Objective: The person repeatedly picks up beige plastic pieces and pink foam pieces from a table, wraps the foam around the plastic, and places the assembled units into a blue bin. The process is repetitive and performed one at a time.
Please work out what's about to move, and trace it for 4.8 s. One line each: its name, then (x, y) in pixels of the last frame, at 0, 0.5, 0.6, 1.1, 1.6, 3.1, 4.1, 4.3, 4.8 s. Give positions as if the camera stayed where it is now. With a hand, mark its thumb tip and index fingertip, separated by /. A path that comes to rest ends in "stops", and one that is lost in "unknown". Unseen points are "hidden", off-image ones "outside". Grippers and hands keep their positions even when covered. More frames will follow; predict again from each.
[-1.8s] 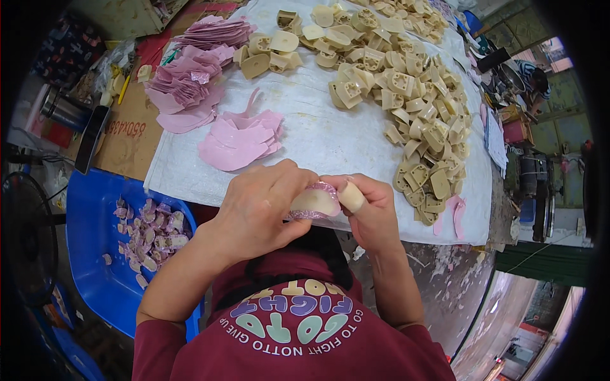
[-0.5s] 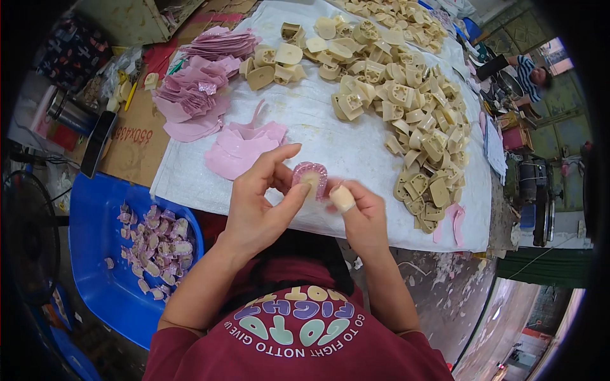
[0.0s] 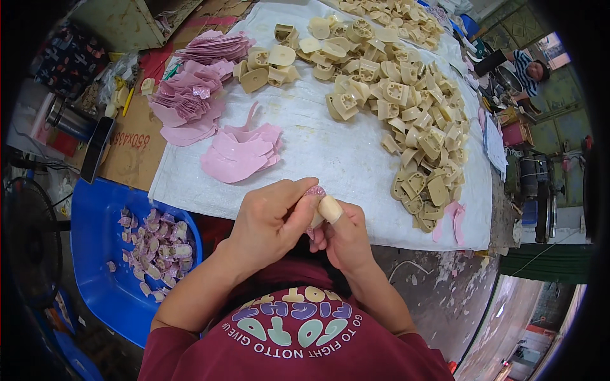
beige heel wrapped in glittery pink: (315, 202) (322, 198) (327, 196) (298, 192) hidden hidden hidden hidden hidden
pink foam strip: hidden hidden hidden hidden (250, 153) (266, 180) (331, 121) (323, 114) (292, 103)
beige plastic heel piece: hidden hidden hidden hidden hidden (323, 133) (322, 168) (320, 143) (320, 143)
beige plastic heel piece: hidden hidden hidden hidden hidden hidden hidden (356, 159) (367, 153)
left hand: (309, 203)/(315, 185) (317, 220)/(314, 199) (324, 217)/(319, 193) (296, 212)/(290, 194) (157, 216)/(140, 194) (254, 173)/(271, 167) (326, 114)/(335, 115) (317, 109)/(325, 110) (283, 99)/(302, 96)
right hand: (327, 200)/(308, 220) (328, 214)/(327, 189) (340, 207)/(335, 185) (310, 199)/(304, 181) (254, 181)/(241, 168) (340, 157)/(339, 133) (323, 180)/(337, 154) (343, 171)/(365, 154) (356, 176)/(373, 152)

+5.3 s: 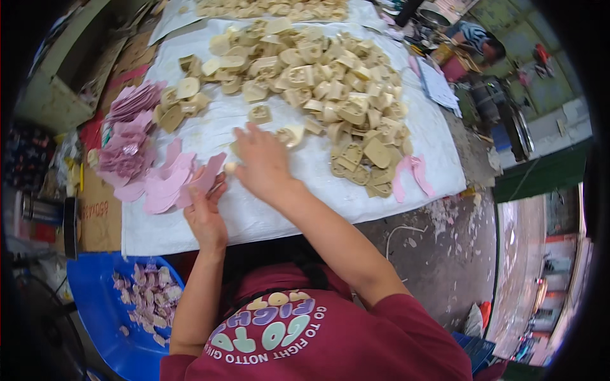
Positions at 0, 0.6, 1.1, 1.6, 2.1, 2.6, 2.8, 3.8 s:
pink foam strip: (204, 178) (204, 178) (215, 189) (229, 182) (217, 206) (210, 208) (213, 207) (241, 224)
beige plastic heel piece: (238, 150) (269, 186) (264, 186) (226, 225) (248, 228) (250, 224) (252, 223) (260, 216)
left hand: (191, 185)/(202, 167) (190, 181)/(200, 168) (192, 190)/(207, 176) (202, 187)/(224, 171) (202, 203)/(224, 182) (203, 210)/(225, 184) (206, 210)/(229, 181) (238, 222)/(241, 196)
right hand: (244, 159)/(240, 134) (389, 148)/(398, 126) (278, 193)/(263, 170) (230, 235)/(221, 210) (252, 233)/(245, 215) (251, 228)/(244, 213) (253, 227)/(245, 212) (267, 222)/(262, 210)

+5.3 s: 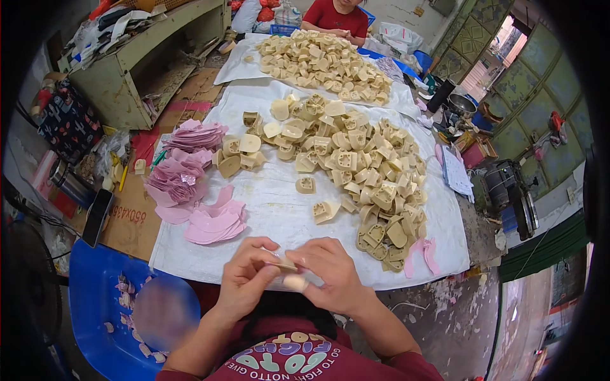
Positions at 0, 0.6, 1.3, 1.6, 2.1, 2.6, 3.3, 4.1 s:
pink foam strip: (278, 267) (301, 257) (286, 253) (276, 253) (296, 264) (278, 262) (284, 247) (278, 280)
beige plastic heel piece: (284, 265) (292, 278) (282, 259) (284, 257) (287, 266) (277, 266) (288, 251) (272, 264)
left hand: (278, 272)/(279, 264) (281, 291)/(282, 284) (275, 272)/(281, 264) (278, 267)/(280, 261) (286, 261)/(284, 254) (280, 265)/(276, 261) (269, 255)/(279, 239) (261, 241)/(262, 222)
right hand: (297, 278)/(293, 247) (317, 264)/(300, 253) (297, 266)/(287, 249) (293, 270)/(292, 252) (303, 265)/(297, 251) (298, 267)/(293, 260) (297, 260)/(296, 251) (275, 256)/(266, 242)

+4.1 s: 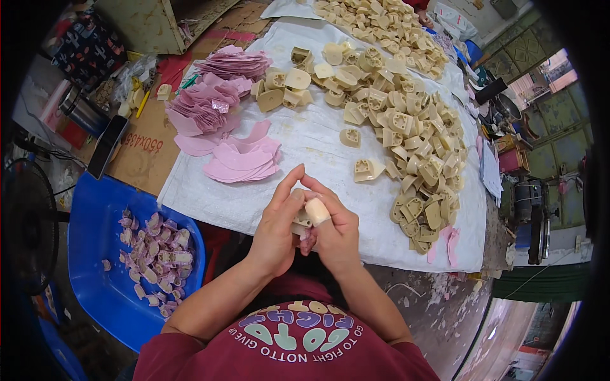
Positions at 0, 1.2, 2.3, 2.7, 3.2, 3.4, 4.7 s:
pink foam strip: (307, 238) (312, 241) (328, 203) (321, 207) (328, 204) (326, 217) (314, 221)
beige plastic heel piece: (304, 219) (318, 237) (329, 214) (323, 215) (328, 214) (324, 225) (314, 224)
left hand: (299, 190)/(299, 169) (302, 246)/(324, 211) (335, 222)/(316, 204) (327, 227)/(314, 206) (316, 214)/(327, 192) (316, 214)/(329, 201) (321, 236)/(316, 222)
right hand: (310, 210)/(301, 193) (334, 226)/(326, 221) (348, 202)/(332, 192) (337, 216)/(326, 195) (336, 215)/(318, 224) (330, 229)/(321, 236) (330, 225)/(327, 222)

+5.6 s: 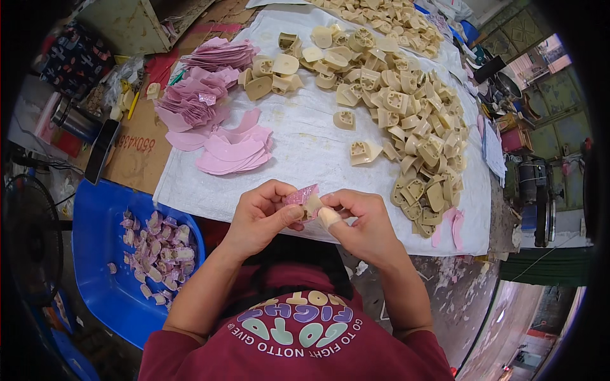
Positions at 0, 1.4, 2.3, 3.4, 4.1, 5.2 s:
beige plastic heel piece: (373, 150) (373, 150) (373, 150) (353, 152) (296, 201) (287, 200)
beige plastic heel piece: (359, 152) (359, 152) (359, 152) (345, 155) (291, 189) (355, 160)
pink foam strip: hidden (228, 148) (231, 147) (278, 160) (287, 162) (271, 159)
left hand: (297, 209)/(300, 197) (217, 187)/(202, 158) (252, 193)/(249, 176) (260, 153)/(279, 146) (286, 154)/(308, 154) (265, 153)/(281, 139)
right hand: (323, 214)/(318, 204) (196, 284)/(173, 261) (256, 150)/(254, 145) (342, 168)/(354, 141) (291, 218)/(298, 182) (292, 208)/(289, 196)

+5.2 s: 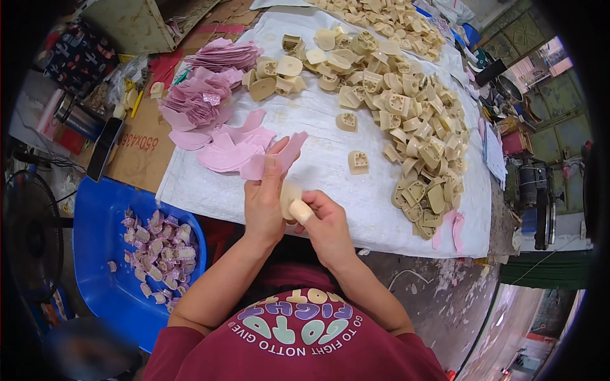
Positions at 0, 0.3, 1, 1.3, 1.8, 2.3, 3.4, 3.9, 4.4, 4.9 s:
beige plastic heel piece: (290, 200) (282, 217) (322, 214) (304, 220) (303, 221) (313, 202) (315, 212) (310, 213) (298, 224) (316, 220)
pink foam strip: (274, 159) (280, 167) (283, 183) (288, 192) (281, 194) (297, 192) (302, 214) (299, 221) (320, 204) (328, 211)
left hand: (268, 152)/(285, 140) (271, 160)/(285, 147) (272, 177)/(292, 167) (268, 195)/(301, 172) (266, 195)/(299, 171) (287, 195)/(300, 186) (307, 202)/(318, 182) (301, 208)/(307, 203) (290, 240)/(290, 232) (303, 230)/(314, 224)
right hand: (294, 208)/(292, 196) (287, 228)/(286, 195) (321, 223)/(333, 197) (311, 231)/(322, 212) (309, 230)/(319, 214) (324, 217)/(326, 197) (317, 219)/(321, 207) (309, 220)/(312, 211) (333, 233)/(366, 163) (344, 222)/(328, 209)

